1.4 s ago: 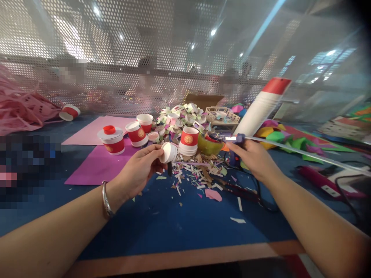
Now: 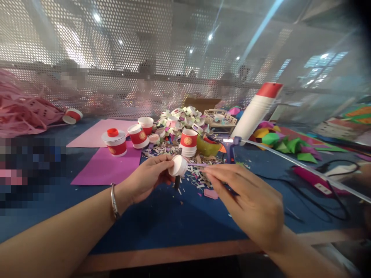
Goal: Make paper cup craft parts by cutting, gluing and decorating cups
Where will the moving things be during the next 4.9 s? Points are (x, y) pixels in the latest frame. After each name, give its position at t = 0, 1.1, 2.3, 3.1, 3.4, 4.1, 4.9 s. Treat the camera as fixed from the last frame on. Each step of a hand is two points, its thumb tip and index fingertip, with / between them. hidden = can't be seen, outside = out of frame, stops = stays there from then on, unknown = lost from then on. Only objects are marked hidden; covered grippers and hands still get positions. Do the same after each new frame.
white cut paper cup bottom: (179, 165) (183, 170) (184, 174) (173, 161) (178, 170) (183, 160) (184, 162)
small black snips: (177, 182) (184, 187) (183, 193) (167, 175) hidden hidden hidden
left hand: (178, 162)/(178, 169) (183, 167)/(184, 173) (185, 165)/(186, 174) (173, 156)/(175, 154) (178, 159)/(176, 147) (182, 161)/(178, 155) (183, 163)/(181, 161)
right hand: (215, 177)/(205, 173) (199, 181)/(192, 173) (197, 182)/(194, 167) (214, 163)/(208, 162) (195, 154)/(192, 153) (190, 154)/(187, 159) (209, 143)/(210, 151)

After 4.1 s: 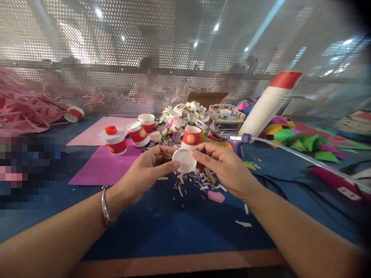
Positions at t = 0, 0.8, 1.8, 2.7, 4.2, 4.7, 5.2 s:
blue hot glue gun: (237, 141) (237, 141) (241, 143) (250, 134) (238, 149) (242, 150) (246, 151)
left hand: (183, 162)/(179, 155) (183, 164)/(182, 161) (178, 157)/(172, 155) (179, 158)/(173, 152) (178, 161)/(174, 154) stops
right hand: (192, 153)/(189, 159) (214, 141)/(215, 150) (231, 149)/(239, 146) (231, 148)/(240, 160) (227, 164)/(227, 170) (229, 164)/(223, 167) (228, 163)/(226, 169)

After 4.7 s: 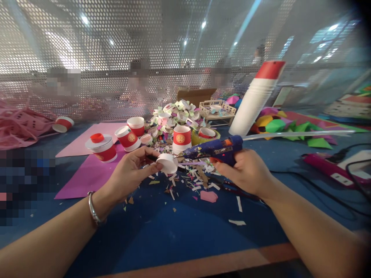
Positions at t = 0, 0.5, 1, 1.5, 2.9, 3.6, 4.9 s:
white cut paper cup bottom: (167, 164) (167, 163) (167, 162) (166, 161) (166, 162) (164, 156) (166, 161)
blue hot glue gun: (220, 148) (221, 149) (222, 149) (221, 149) (218, 151) (242, 131) (224, 136)
left hand: (165, 164)/(161, 158) (166, 164)/(161, 158) (165, 163)/(161, 158) (164, 162)/(160, 157) (164, 163)/(160, 157) (161, 157)/(157, 153) (162, 162)/(159, 156)
right hand: (217, 162)/(212, 166) (217, 161)/(215, 167) (217, 162)/(215, 168) (211, 160)/(216, 171) (210, 160)/(224, 176) (222, 141)/(230, 156) (222, 181)/(225, 182)

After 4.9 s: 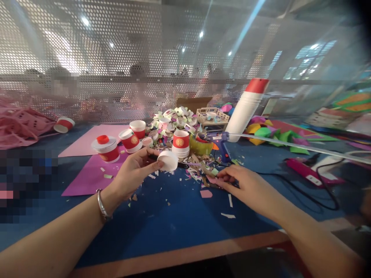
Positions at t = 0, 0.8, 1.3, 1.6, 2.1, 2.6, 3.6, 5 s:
white cut paper cup bottom: (168, 161) (176, 174) (178, 178) (177, 181) (178, 181) (177, 181) (178, 182) (176, 178)
left hand: (165, 161)/(162, 156) (171, 173)/(169, 167) (173, 177)/(172, 171) (174, 179)/(173, 173) (173, 180)/(173, 172) (173, 181)/(172, 172) (173, 182)/(171, 174) (172, 179)/(171, 171)
right hand: (216, 179)/(219, 181) (188, 178)/(195, 178) (182, 181)/(190, 180) (183, 182)/(188, 182) (183, 179)/(186, 182) (184, 179)/(186, 180) (181, 179)/(184, 179) (184, 174)/(188, 178)

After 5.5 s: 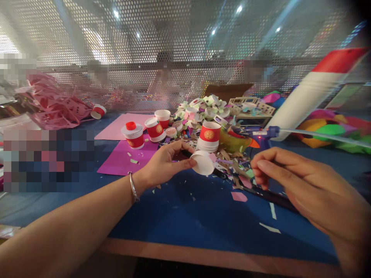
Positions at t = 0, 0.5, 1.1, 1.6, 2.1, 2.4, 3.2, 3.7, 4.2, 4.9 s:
white cut paper cup bottom: (203, 163) (199, 161) (206, 168) (201, 170) (203, 169) (201, 164) (195, 156) (196, 156) (195, 156) (196, 159)
blue hot glue gun: (261, 137) (261, 137) (261, 137) (261, 137) (268, 137) (273, 137) (271, 162) (270, 165) (269, 164) (307, 139)
small black snips: hidden hidden hidden (188, 155) (190, 155) (186, 154) (183, 152) (184, 153) (184, 153) (183, 149)
left hand: (200, 163)/(195, 156) (198, 157)/(194, 152) (203, 167)/(198, 159) (202, 165)/(197, 161) (202, 171)/(195, 159) (200, 167)/(192, 157) (193, 159)/(187, 154) (193, 160)/(188, 153) (192, 160)/(188, 155) (195, 160)/(189, 152)
right hand: (257, 161)/(253, 169) (254, 174)/(255, 181) (246, 180)/(248, 185) (271, 161)/(271, 163) unknown

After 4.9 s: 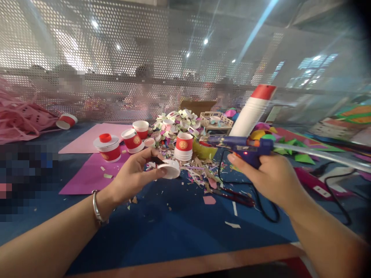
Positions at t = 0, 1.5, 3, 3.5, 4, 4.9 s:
white cut paper cup bottom: (169, 169) (173, 177) (176, 177) (175, 181) (174, 188) (173, 182)
blue hot glue gun: (246, 148) (225, 150) stops
small black snips: (157, 161) (163, 165) hidden hidden (168, 173) (164, 166)
left hand: (168, 170)/(163, 163) (171, 174)/(168, 169) (172, 177)/(169, 171) (170, 181)/(171, 173) (175, 184)/(174, 178) (172, 177)/(171, 175)
right hand: (228, 159)/(238, 173) (211, 184)/(214, 184) (204, 173)/(199, 176) (185, 175)/(186, 176) (182, 181)/(184, 182) (191, 174)/(179, 165)

